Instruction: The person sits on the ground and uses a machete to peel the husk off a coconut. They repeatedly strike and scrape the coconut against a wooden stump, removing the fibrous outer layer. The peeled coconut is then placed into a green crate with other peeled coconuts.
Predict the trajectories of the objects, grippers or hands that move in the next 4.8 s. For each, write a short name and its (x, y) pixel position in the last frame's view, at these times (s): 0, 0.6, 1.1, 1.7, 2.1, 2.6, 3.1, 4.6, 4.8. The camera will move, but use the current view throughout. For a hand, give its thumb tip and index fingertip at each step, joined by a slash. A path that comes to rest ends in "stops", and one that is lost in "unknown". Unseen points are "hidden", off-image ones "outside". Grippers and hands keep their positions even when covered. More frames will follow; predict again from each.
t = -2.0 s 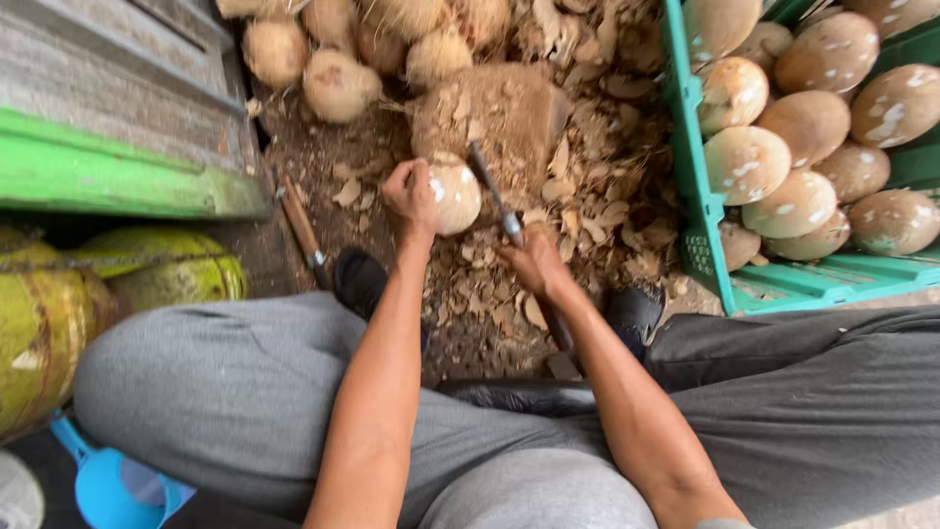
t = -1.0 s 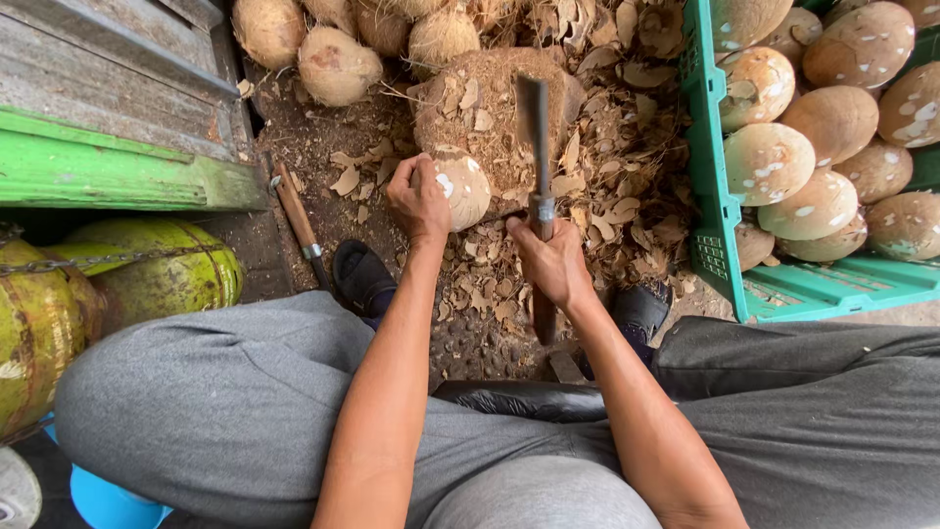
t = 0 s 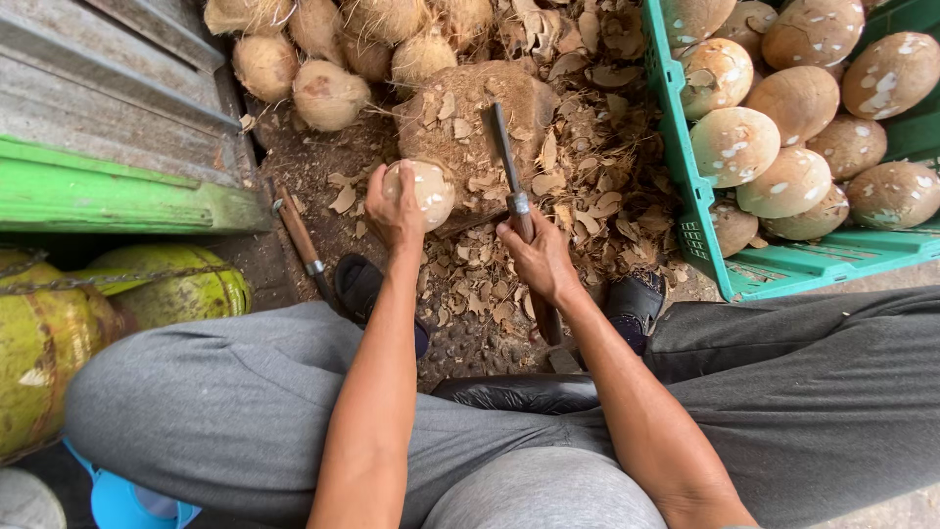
machete with wooden handle: (519, 207) (509, 217) (515, 228) (520, 224) (520, 231) (515, 223) (546, 212) (521, 207) (541, 189)
smooth peeled coconut with white spots: (420, 195) (451, 191) (444, 198) (449, 191) (444, 198) (448, 193) (439, 200) (447, 190) (454, 185)
left hand: (408, 171)/(389, 168) (431, 165)/(422, 171) (431, 155)/(424, 160) (445, 156)/(429, 158) (434, 168)/(427, 161) (442, 162)/(426, 155) (431, 175)/(419, 166) (438, 143)/(444, 156) (437, 145)/(443, 156)
right hand: (506, 227)/(513, 229) (498, 234)/(509, 249) (501, 240)/(522, 255) (510, 241)/(525, 258) (504, 246)/(526, 256) (500, 251)/(516, 252) (527, 232)/(545, 253) (500, 235)/(517, 247) (508, 210)/(519, 238)

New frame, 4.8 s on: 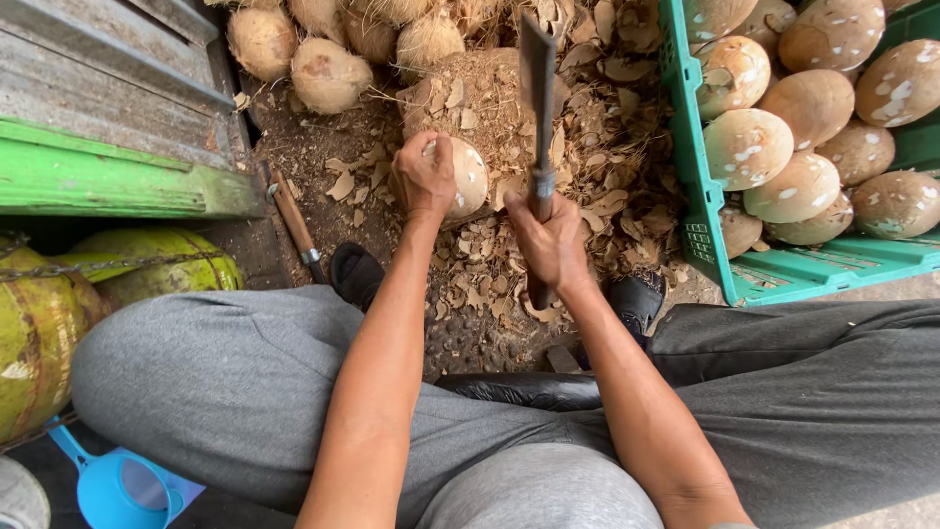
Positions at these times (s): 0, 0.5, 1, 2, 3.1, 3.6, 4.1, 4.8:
machete with wooden handle: (542, 182) (524, 195) (503, 213) (531, 195) (515, 224) (511, 229) (513, 218) (520, 211)
smooth peeled coconut with white spots: (452, 178) (449, 179) (444, 191) (445, 192) (454, 193) (449, 201) (456, 188) (450, 191)
left hand: (437, 137)/(441, 149) (435, 135)/(435, 156) (438, 149)/(436, 162) (441, 152)/(436, 155) (443, 152)/(446, 169) (446, 145)/(443, 162) (453, 136)/(451, 159) (437, 149)/(438, 168)
right hand: (508, 203)/(520, 231) (500, 214)/(513, 238) (490, 245)/(502, 252) (502, 213)/(516, 235) (499, 245)/(522, 262) (506, 245)/(514, 256) (500, 241)/(511, 256) (503, 231)/(522, 253)

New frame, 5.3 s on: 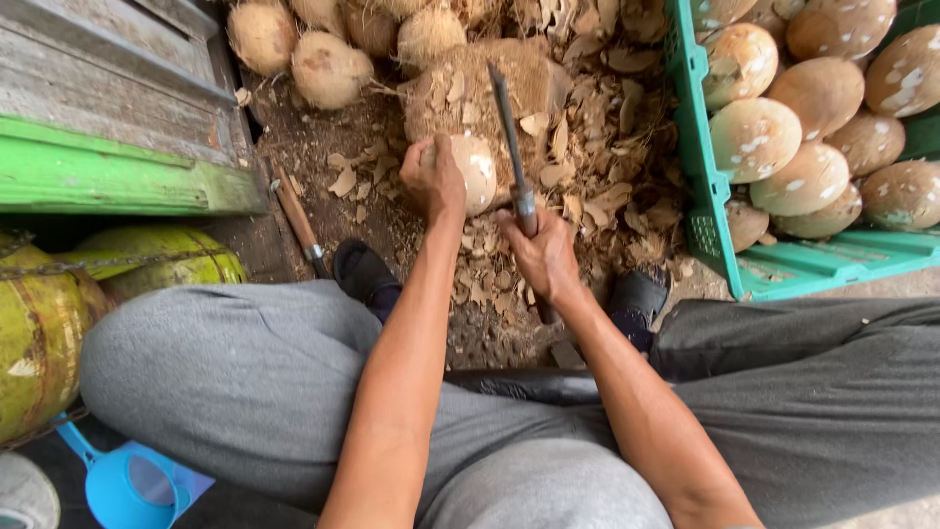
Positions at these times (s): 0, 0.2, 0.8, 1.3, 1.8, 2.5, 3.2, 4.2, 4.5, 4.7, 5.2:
machete with wooden handle: (524, 203) (520, 220) (531, 211) (538, 216) (521, 211) (529, 207) (519, 223) (486, 184) (491, 188) (489, 157) (613, 251)
smooth peeled coconut with white spots: (461, 175) (460, 189) (468, 180) (461, 185) (436, 191) (446, 182) (448, 187) (701, 93) outside outside outside
left hand: (442, 142)/(446, 159) (440, 135)/(444, 149) (453, 139)/(456, 147) (455, 130)/(452, 150) (414, 147)/(421, 170) (417, 147)/(430, 165) (421, 133)/(424, 157) (639, 41)/(611, 61) outside outside (443, 98)/(437, 98)
right hand: (508, 221)/(515, 245) (509, 235)/(512, 247) (514, 230)/(532, 251) (523, 230)/(542, 249) (505, 240)/(522, 249) (516, 232)/(521, 250) (510, 240)/(522, 259) (502, 235)/(513, 241) (501, 242)/(511, 245) (515, 238)/(526, 241) (596, 260)/(604, 289)

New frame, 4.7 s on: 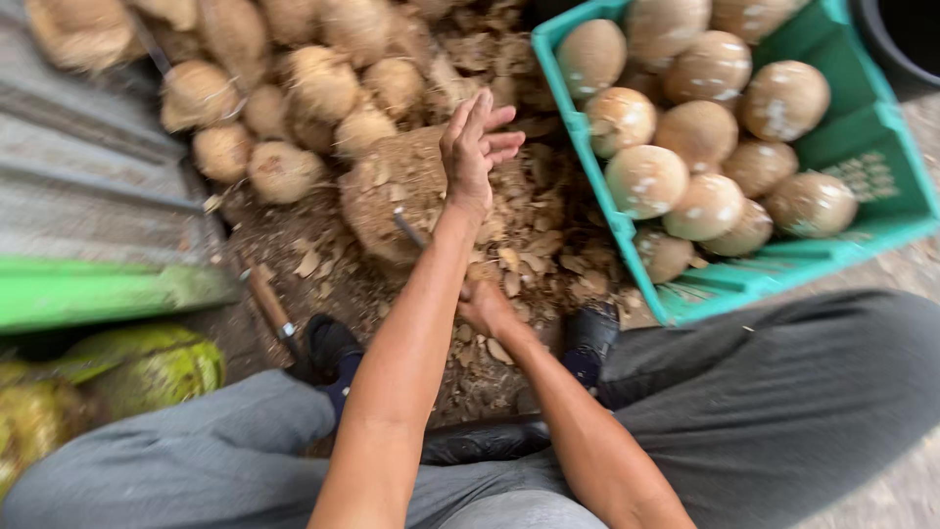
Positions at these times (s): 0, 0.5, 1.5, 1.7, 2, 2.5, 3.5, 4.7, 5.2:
machete with wooden handle: (413, 234) (530, 298) (514, 376) (496, 350) (485, 308) (474, 264) (470, 258) (449, 313) (456, 288)
fibrous tan coconut: (285, 172) (285, 172) (325, 175) (328, 222) (375, 232) (411, 250) (404, 250) (397, 267) (408, 262)
left hand: (484, 98)/(489, 87) (361, 194)/(357, 195) (309, 159)/(259, 192) (299, 212)/(281, 231) (344, 249)/(317, 233) (374, 233)/(359, 246) (356, 242)/(357, 246) (375, 258)/(358, 240) (365, 257)/(354, 242)
right hand: (451, 300)/(464, 300) (517, 309)/(530, 334) (499, 382)/(514, 403) (480, 363)/(497, 387) (473, 333)/(488, 336) (456, 292)/(464, 297) (443, 287)/(457, 312) (445, 325)/(450, 327) (438, 309)/(448, 329)

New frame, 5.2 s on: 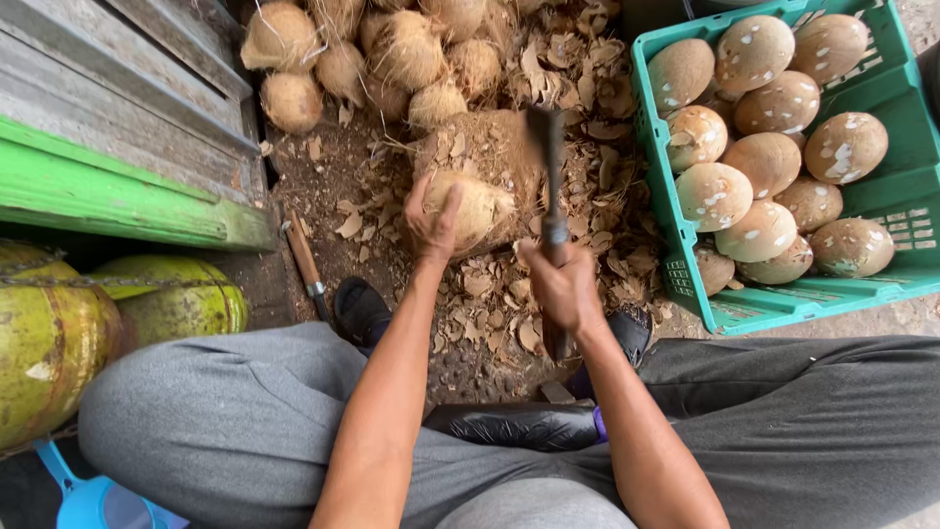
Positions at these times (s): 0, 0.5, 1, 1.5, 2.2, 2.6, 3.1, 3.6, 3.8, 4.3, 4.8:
machete with wooden handle: (554, 231) (619, 198) (599, 211) (515, 241) (514, 161) (540, 176) (578, 198) (580, 213) (516, 185) (613, 143) (585, 223)
fibrous tan coconut: (461, 210) (466, 203) (458, 208) (438, 205) (447, 204) (448, 198) (464, 184) (453, 193) (453, 211) stops
left hand: (454, 184)/(435, 168) (455, 177)/(438, 172) (456, 180)/(443, 175) (448, 180)/(419, 174) (445, 181)/(417, 174) (443, 177)/(417, 174) (461, 154)/(435, 131) (470, 193)/(428, 160) (468, 218)/(414, 187) (472, 212)/(417, 183) (462, 196)/(429, 177)
right hand: (529, 248)/(534, 271) (557, 223)/(568, 253) (550, 216)/(556, 241) (498, 257)/(513, 274) (514, 178)/(517, 185) outside (557, 224)/(566, 236) (562, 235)/(568, 237) (507, 206)/(521, 214) (587, 161)/(593, 170) (559, 238)/(571, 248)

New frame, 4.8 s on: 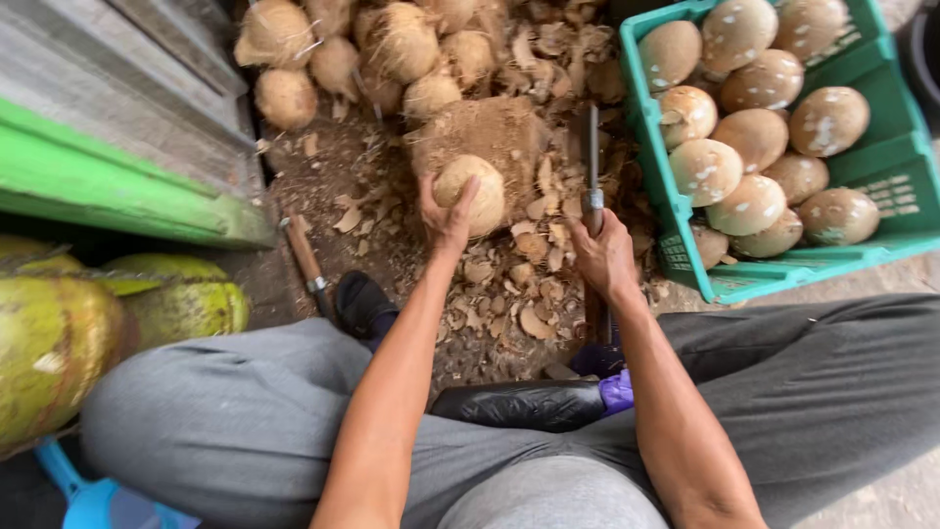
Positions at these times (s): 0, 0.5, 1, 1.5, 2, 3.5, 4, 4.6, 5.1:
machete with wooden handle: (593, 200) (547, 226) (549, 220) (566, 202) (570, 211) (567, 213) (552, 214) (595, 189) (581, 208)
fibrous tan coconut: (467, 195) (475, 180) (480, 182) (484, 174) stops
left hand: (474, 178)/(440, 165) (461, 142)/(462, 161) (467, 135)/(465, 153) (469, 141)/(465, 157) (471, 139)/(473, 156) (480, 147)/(467, 147) (468, 145)/(466, 146) (476, 146)/(480, 161) (479, 142)/(481, 156)
right hand: (569, 215)/(581, 225) (529, 243)/(543, 250) (532, 229)/(549, 255) (534, 221)/(549, 251) (539, 210)/(550, 238) (537, 218)/(544, 242) (536, 232)/(543, 246) (555, 207)/(563, 238) (549, 209)/(549, 228)

